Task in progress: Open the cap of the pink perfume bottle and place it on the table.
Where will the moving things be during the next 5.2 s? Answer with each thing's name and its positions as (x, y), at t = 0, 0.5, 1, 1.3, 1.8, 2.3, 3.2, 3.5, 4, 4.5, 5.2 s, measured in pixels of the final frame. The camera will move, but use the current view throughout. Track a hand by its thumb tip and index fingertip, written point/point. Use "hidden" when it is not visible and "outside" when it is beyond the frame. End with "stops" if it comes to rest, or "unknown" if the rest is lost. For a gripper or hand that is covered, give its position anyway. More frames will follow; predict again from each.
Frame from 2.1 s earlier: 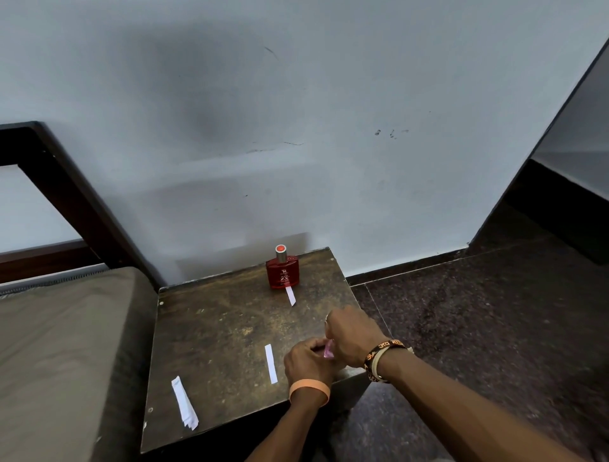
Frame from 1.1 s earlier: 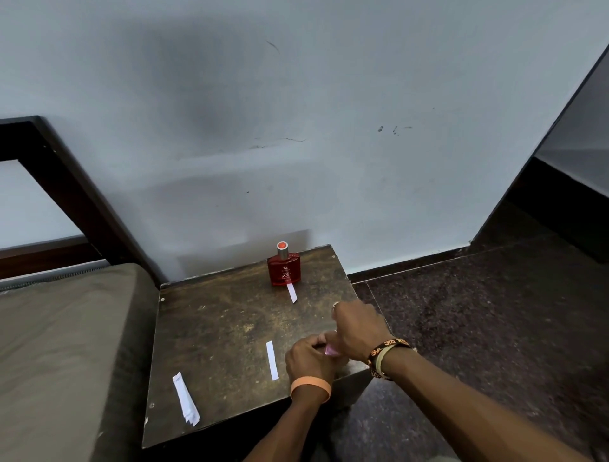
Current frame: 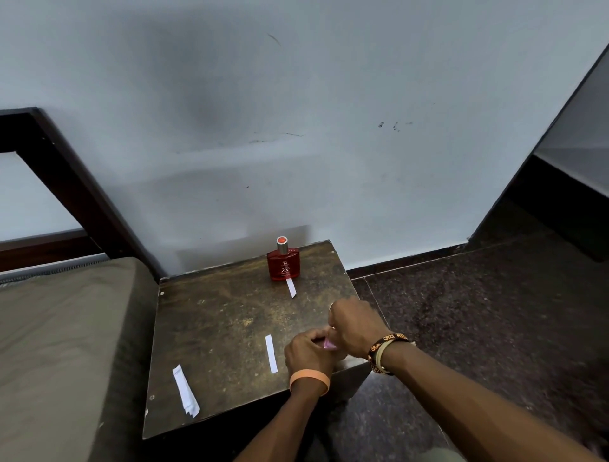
small pink bottle cap: hidden hidden hidden hidden hidden hidden (330, 304) (296, 293) (198, 304) (172, 325) (175, 336)
left hand: (346, 346)/(338, 336) (344, 346)/(338, 338) (342, 345)/(338, 338) (340, 344)/(338, 341) (341, 344)/(338, 337) (336, 342)/(335, 334) (305, 340)/(312, 312) (279, 331)/(291, 296) (188, 322)/(195, 294) (163, 337)/(172, 319) (165, 345)/(173, 327)
right hand: (328, 331)/(338, 331) (327, 332)/(338, 331) (326, 331)/(329, 329) (317, 329)/(326, 315) (323, 327)/(336, 317) (329, 332)/(327, 319) (331, 311)/(315, 290) (294, 307)/(286, 291) (201, 315)/(193, 303) (170, 331)/(165, 326) (181, 342)/(170, 332)

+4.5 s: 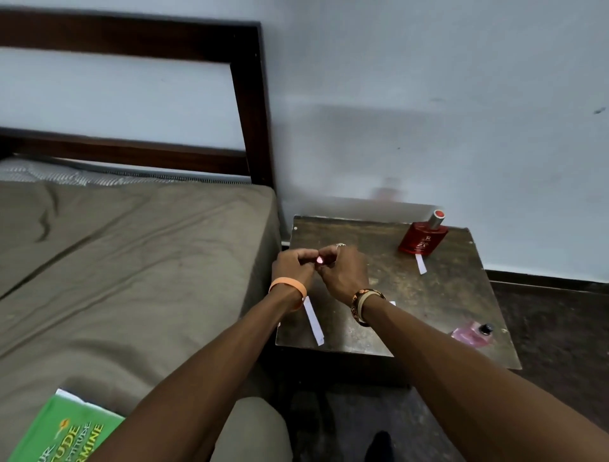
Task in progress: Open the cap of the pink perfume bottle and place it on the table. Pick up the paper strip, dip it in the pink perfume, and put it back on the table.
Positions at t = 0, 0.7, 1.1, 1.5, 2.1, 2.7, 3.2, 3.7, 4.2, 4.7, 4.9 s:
small pink bottle cap: (320, 260) (309, 269) stops
white paper strip: (392, 304) (392, 304) (392, 304) (392, 304) (392, 304) (393, 323) (399, 322) (446, 328) (512, 348) (501, 312) (497, 302)
left hand: (308, 268)/(317, 255) (299, 274)/(307, 262) (295, 261)/(302, 250) (381, 274)/(386, 269) (400, 312)/(397, 308) (397, 308)/(396, 305) (402, 306)/(404, 302) (450, 304)/(444, 293) (537, 321)/(532, 319) (519, 286)/(496, 272) (500, 294)/(480, 274)
right hand: (319, 264)/(314, 258) (314, 277)/(305, 265) (354, 277)/(344, 250) (416, 285)/(412, 265) (405, 323)/(403, 312) (402, 326)/(397, 314) (402, 311)/(408, 296) (454, 326)/(454, 290) (528, 363)/(533, 307) (528, 394)/(524, 336) (533, 380)/(526, 343)

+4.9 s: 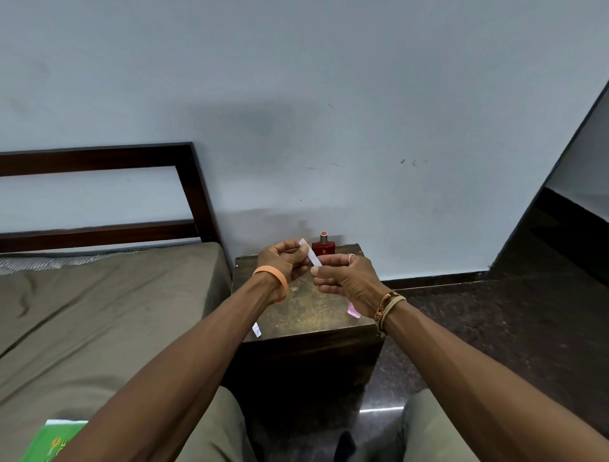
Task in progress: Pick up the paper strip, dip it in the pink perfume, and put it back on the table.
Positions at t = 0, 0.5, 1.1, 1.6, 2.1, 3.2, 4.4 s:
pink perfume bottle: (353, 310) (353, 310) (353, 310) (353, 310) (355, 305) (337, 266) (324, 264)
white paper strip: (311, 254) (310, 266) (309, 268) (325, 284) (342, 312) (309, 267) (310, 252)
left hand: (308, 249)/(304, 245) (303, 264)/(303, 257) (305, 254)/(303, 256) (326, 269)/(325, 269) (344, 298)/(344, 298) (308, 252)/(306, 250) (307, 232)/(309, 230)
right hand: (312, 274)/(317, 265) (323, 272)/(317, 270) (313, 281)/(310, 280) (359, 280)/(358, 273) (349, 312)/(359, 293) (329, 264)/(331, 243) (316, 272)/(312, 237)

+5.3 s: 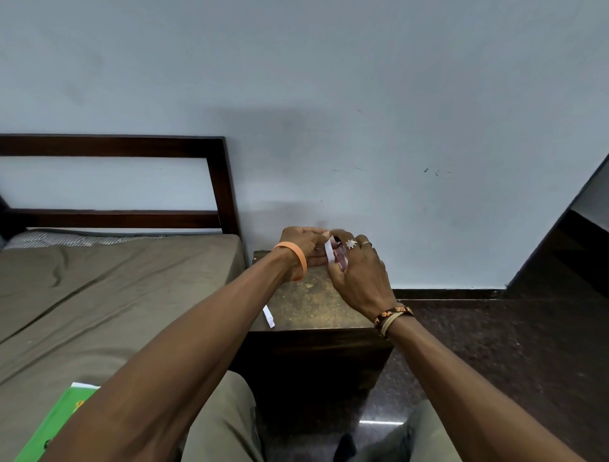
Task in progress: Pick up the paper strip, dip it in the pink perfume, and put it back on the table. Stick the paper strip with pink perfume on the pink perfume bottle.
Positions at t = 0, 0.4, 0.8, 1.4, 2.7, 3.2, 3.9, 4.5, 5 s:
pink perfume bottle: (342, 255) (346, 274) (358, 275) (367, 296) (374, 305) stops
white paper strip: (329, 251) (326, 256) (327, 282) (352, 301) (346, 297) (323, 275) (298, 282) (306, 281) (322, 235)
left hand: (329, 238)/(332, 236) (325, 241)/(325, 241) (330, 270)/(333, 270) (355, 291)/(358, 292) (346, 288)/(349, 288) (321, 266)/(325, 264) (303, 273)/(304, 267) (310, 271)/(309, 265) (293, 254)/(296, 256)
right hand: (333, 258)/(333, 233) (339, 283)/(342, 246) (351, 278)/(354, 265) (361, 298)/(361, 289) (372, 298)/(379, 280) (327, 271)/(325, 266) (306, 265)/(305, 273) (316, 268)/(314, 277) (330, 234)/(329, 239)

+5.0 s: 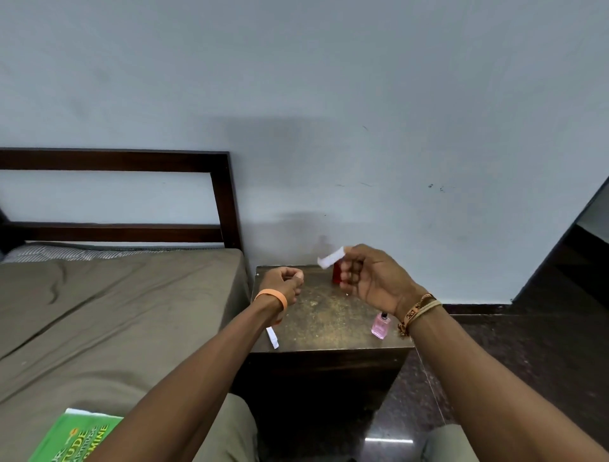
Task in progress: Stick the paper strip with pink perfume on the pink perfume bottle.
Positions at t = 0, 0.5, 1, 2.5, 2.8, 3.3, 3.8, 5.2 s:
white paper strip: (331, 258) (331, 286) (334, 299) (328, 272) (334, 287) (331, 279) (332, 298) (330, 301)
right hand: (339, 257)/(338, 262) (337, 277)/(337, 285) (338, 281)/(340, 290) (332, 271)/(337, 281) (339, 282)/(340, 290) (334, 274)/(337, 286) (337, 283)/(339, 294) (337, 287)/(340, 295)

